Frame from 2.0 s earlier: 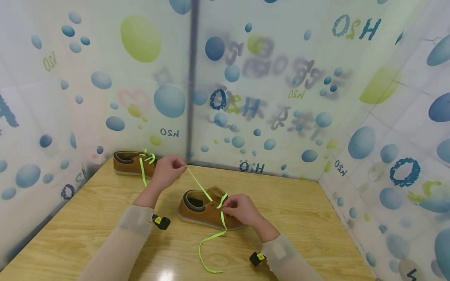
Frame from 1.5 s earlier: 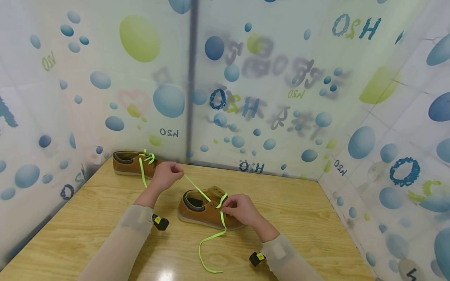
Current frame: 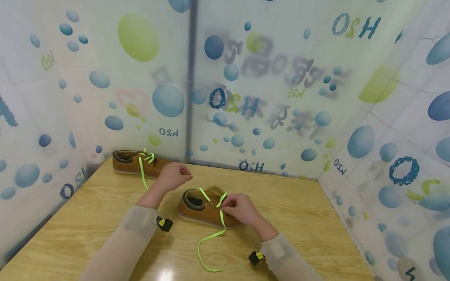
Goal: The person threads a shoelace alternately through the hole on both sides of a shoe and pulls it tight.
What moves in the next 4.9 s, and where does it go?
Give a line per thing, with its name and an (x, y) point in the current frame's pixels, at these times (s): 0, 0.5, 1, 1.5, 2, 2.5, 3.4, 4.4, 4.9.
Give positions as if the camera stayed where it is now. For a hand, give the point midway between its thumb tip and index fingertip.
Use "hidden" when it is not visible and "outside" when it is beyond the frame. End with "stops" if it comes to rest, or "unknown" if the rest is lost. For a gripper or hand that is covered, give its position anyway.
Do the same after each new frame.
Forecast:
left hand: (187, 178) (205, 203) (206, 205) (205, 200) (205, 200) (206, 199) (209, 188) (214, 194) (217, 195)
right hand: (218, 209) (219, 208) (211, 223) (199, 262) (198, 269) (198, 264) (234, 190) (229, 195) (229, 196)

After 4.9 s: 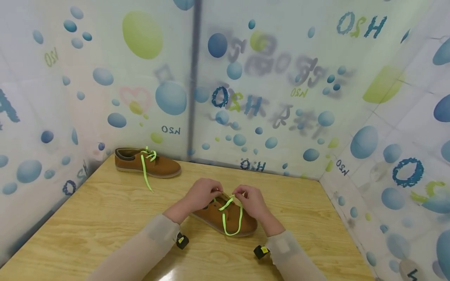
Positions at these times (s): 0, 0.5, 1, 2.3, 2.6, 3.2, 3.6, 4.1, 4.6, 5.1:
left hand: (218, 194) (219, 194) (219, 194) (222, 198) (221, 197) (219, 195) (217, 191) (216, 191) (216, 191) (209, 182)

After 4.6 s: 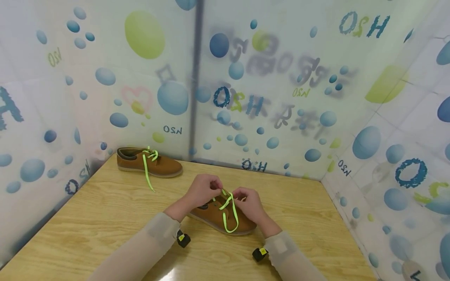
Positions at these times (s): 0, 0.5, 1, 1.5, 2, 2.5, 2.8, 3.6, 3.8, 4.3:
left hand: (217, 190) (211, 182) (201, 171) (193, 163) (190, 159) (185, 156) (183, 155) (185, 155) stops

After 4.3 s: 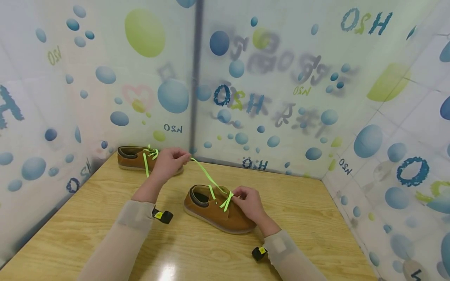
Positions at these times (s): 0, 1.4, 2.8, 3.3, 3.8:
left hand: (186, 157) (193, 161) (209, 198) stops
right hand: (228, 196) (232, 195) (214, 205) stops

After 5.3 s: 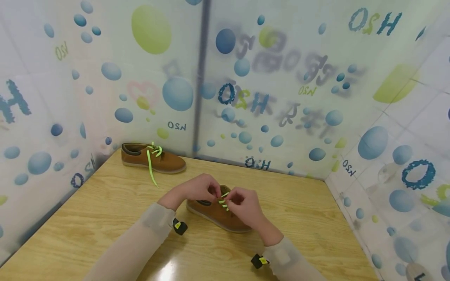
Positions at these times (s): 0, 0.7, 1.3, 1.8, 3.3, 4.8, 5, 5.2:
left hand: (214, 200) (214, 200) (213, 199) (214, 197) (211, 181) (219, 191) stops
right hand: (222, 201) (227, 206) (207, 236) (211, 222) (226, 193) stops

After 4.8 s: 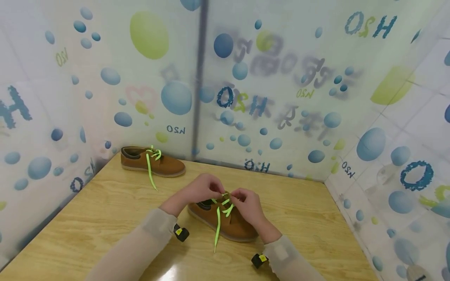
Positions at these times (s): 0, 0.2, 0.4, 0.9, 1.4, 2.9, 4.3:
right hand: (227, 197) (226, 197) (226, 197) (226, 194) (227, 195) (253, 179) (240, 202)

